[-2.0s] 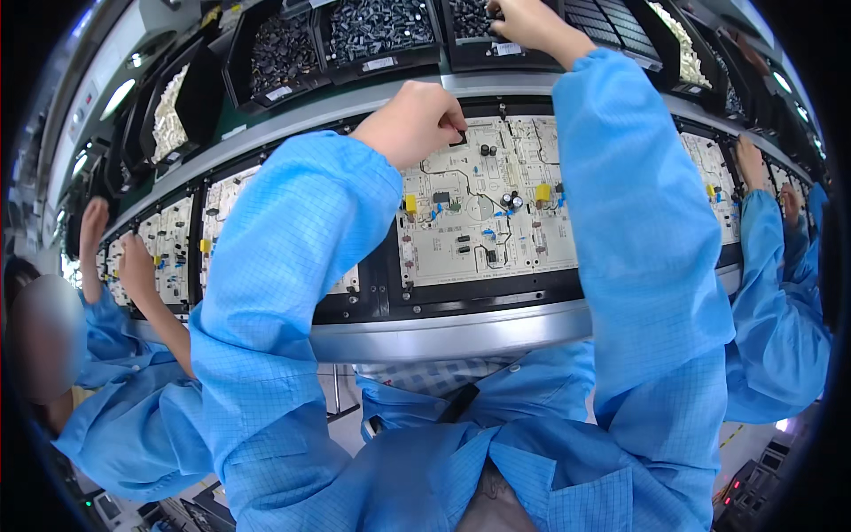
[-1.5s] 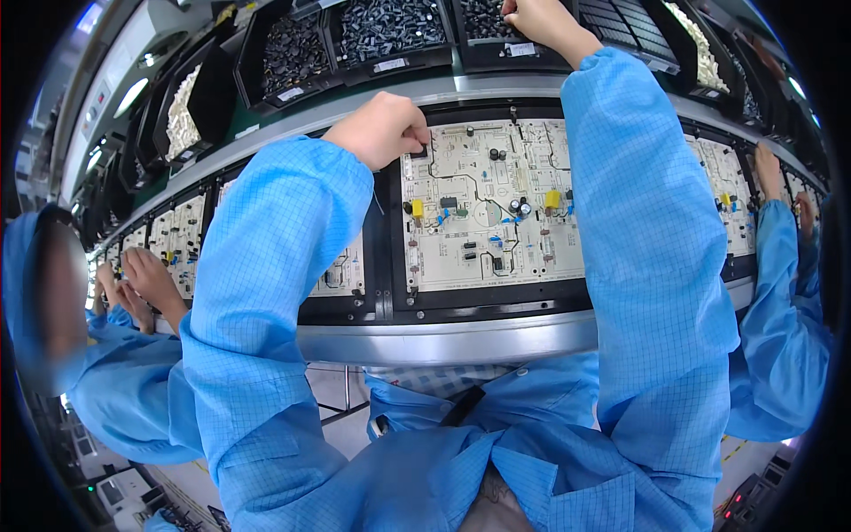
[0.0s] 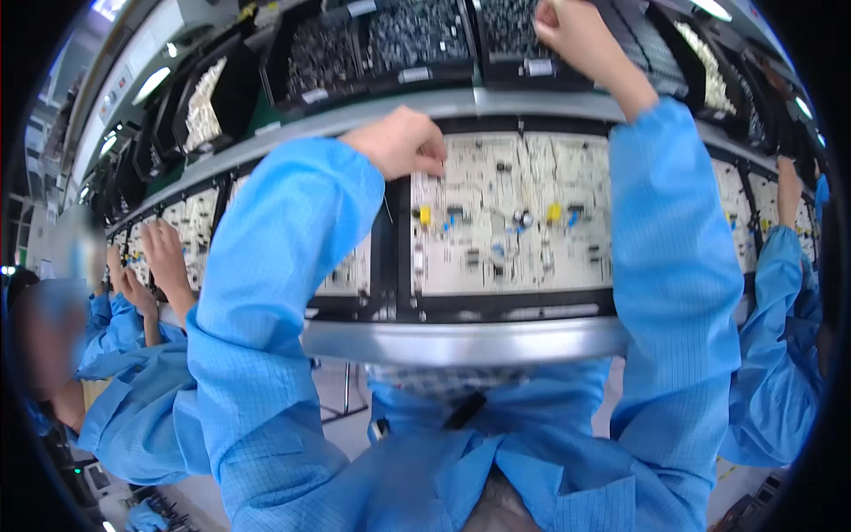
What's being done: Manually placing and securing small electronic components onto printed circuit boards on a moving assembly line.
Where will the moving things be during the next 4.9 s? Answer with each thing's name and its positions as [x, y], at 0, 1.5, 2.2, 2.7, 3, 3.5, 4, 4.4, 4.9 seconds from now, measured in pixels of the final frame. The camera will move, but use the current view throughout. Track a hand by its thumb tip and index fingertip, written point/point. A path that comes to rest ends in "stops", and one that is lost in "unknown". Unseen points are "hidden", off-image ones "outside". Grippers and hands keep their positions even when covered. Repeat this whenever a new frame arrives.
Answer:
black cylindrical capacitor: hidden [599, 153] [591, 162] [592, 167] [602, 170] stops
left hand: [423, 171]/[422, 158] outside [523, 83]/[512, 75] [535, 159]/[530, 151] [534, 164]/[528, 154] [536, 174]/[532, 162] [538, 170]/[526, 153] [334, 9]/[336, 19] [337, 62]/[330, 58]
right hand: [517, 28]/[522, 20] [597, 156]/[593, 145] [595, 163]/[593, 154] [591, 166]/[593, 159] [573, 119]/[572, 104] [520, 44]/[521, 33] [529, 43]/[530, 39] [514, 31]/[521, 27] [428, 49]/[425, 44]

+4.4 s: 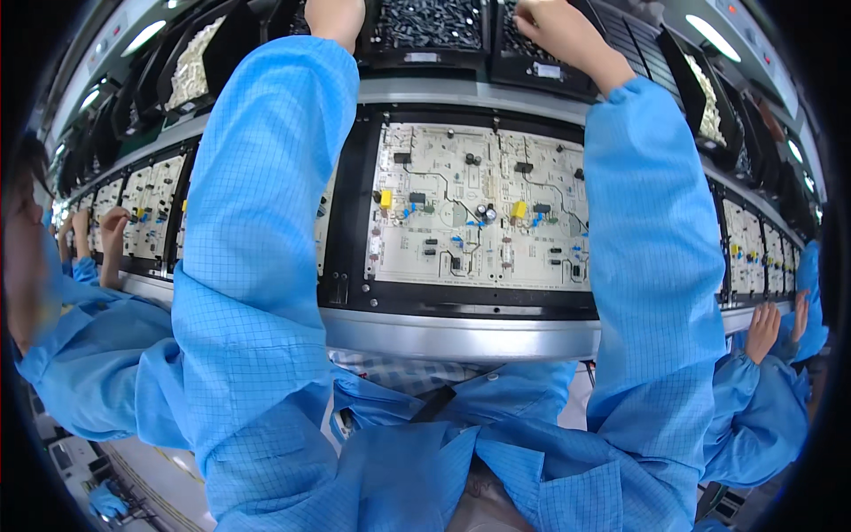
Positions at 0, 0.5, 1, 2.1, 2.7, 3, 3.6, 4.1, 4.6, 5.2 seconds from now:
small black capacitor: hidden hidden [596, 154] hidden [528, 199] [530, 202] [530, 204] hidden hidden [546, 168]
small black capacitor: hidden hidden hidden hidden hidden [491, 89] hidden hidden hidden [491, 155]
left hand: outside [345, 30]/[339, 26] [364, 16]/[381, 11] outside [487, 40]/[478, 32] [487, 88]/[483, 80] [448, 104]/[450, 105] [243, 158]/[234, 164] [230, 174]/[221, 178] [481, 158]/[487, 147]
right hand: [530, 33]/[538, 30] [441, 32]/[439, 27] [604, 170]/[604, 156] [585, 126]/[589, 112] [531, 210]/[530, 193] [532, 211]/[529, 197] [537, 208]/[534, 194] [551, 204]/[547, 189] [544, 200]/[541, 184] [552, 176]/[549, 163]

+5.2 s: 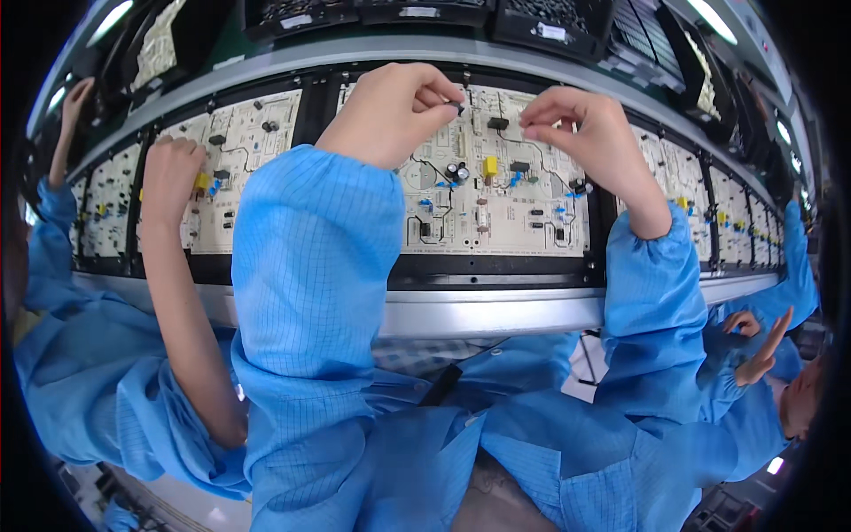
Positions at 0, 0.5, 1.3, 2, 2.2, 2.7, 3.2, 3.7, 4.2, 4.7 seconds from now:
small black capacitor: [521, 122] [541, 105] [549, 103] [569, 143] [574, 154] [587, 186] [670, 239] [658, 237] stops
left hand: [448, 114]/[454, 101] [464, 153]/[461, 143] [464, 156]/[465, 143] [398, 103]/[387, 101] [387, 89]/[376, 88] [342, 14]/[332, 6] outside outside [291, 5]/outside outside
right hand: [529, 131]/[525, 117] [556, 115]/[555, 104] [563, 113]/[562, 101] outside outside [589, 200]/[597, 182] [670, 248]/[673, 234] [657, 247]/[662, 235] stops

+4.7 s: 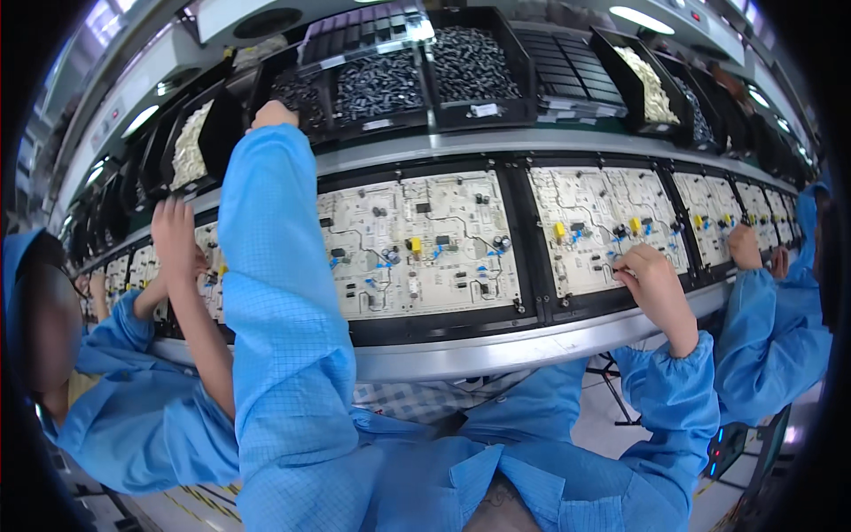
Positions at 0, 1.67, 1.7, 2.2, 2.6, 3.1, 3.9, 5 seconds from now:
flat black rectangular component: hidden hidden hidden [552, 174] [551, 190] stops
flat black rectangular component: hidden hidden hidden [483, 195] [493, 214] [500, 218] hidden hidden
left hand: [294, 111]/[276, 113] [445, 187]/[447, 182] [450, 187]/[451, 182] [478, 204]/[482, 184] [487, 222]/[492, 207] [491, 228]/[498, 210] [535, 229]/[535, 219] [534, 227]/[531, 219]
right hand: [621, 277]/[622, 269] [414, 19]/[418, 14] [418, 14]/[423, 8] [559, 174]/[561, 164] [558, 191]/[554, 181] [554, 190]/[552, 180] [497, 73]/[497, 73] [515, 68]/[513, 57]

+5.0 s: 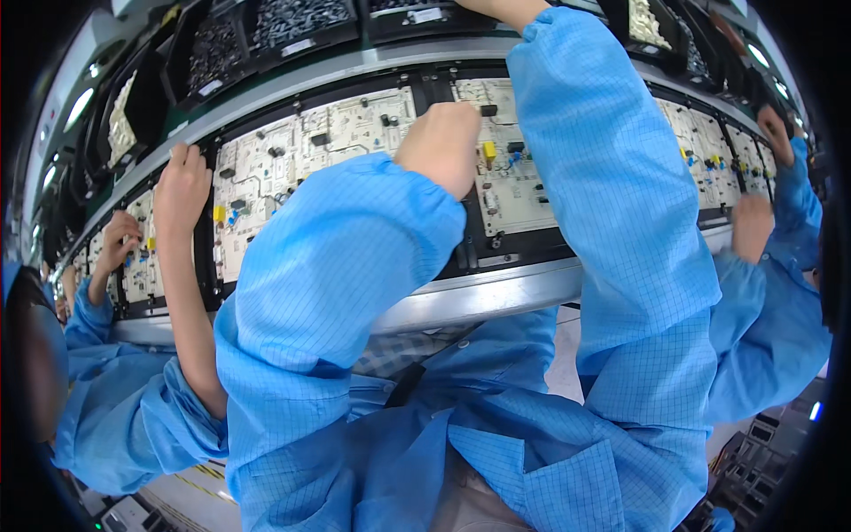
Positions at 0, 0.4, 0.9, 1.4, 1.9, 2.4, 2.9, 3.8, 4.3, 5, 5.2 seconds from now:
left hand: [466, 152]/[464, 142] [466, 150]/[460, 138] [465, 150]/[460, 133] [353, 26]/[344, 12] [314, 18]/[301, 12] [318, 25]/[298, 26] outside/[288, 5] outside outside [246, 53]/[241, 50] [259, 51]/[252, 50]
right hand: outside outside [546, 85]/[538, 77] [543, 99]/[539, 85] [511, 52]/[506, 38] outside [619, 91]/[620, 83] [613, 105]/[611, 99] [614, 109]/[612, 100] outside outside

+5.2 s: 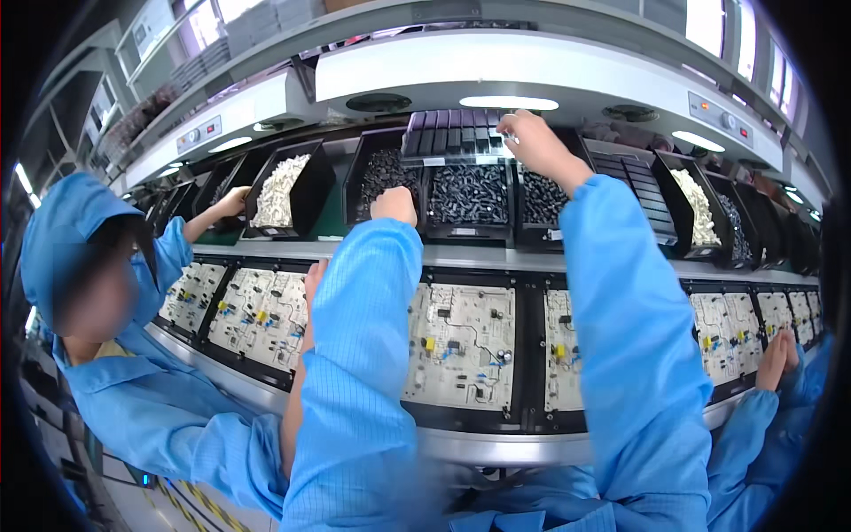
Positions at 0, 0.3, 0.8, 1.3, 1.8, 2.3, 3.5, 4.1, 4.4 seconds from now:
flat black rectangular component: hidden hidden hidden [660, 270] [651, 294] [654, 315] [630, 296] [626, 304] [625, 304]
left hand: [402, 207]/[396, 202] [401, 184]/[392, 184] [506, 128]/[534, 137] [570, 245]/[582, 244] [548, 257]/[559, 255] [557, 262]/[578, 262] [584, 288]/[589, 277] [591, 300]/[594, 285] [596, 304]/[598, 289]
right hand: [508, 141]/[501, 131] [496, 131]/[495, 126] [492, 119]/[491, 111] [658, 272]/[658, 264] [655, 297]/[655, 288] [656, 316]/[654, 307] [635, 296]/[631, 288] [632, 304]/[626, 296] [631, 304]/[626, 297]

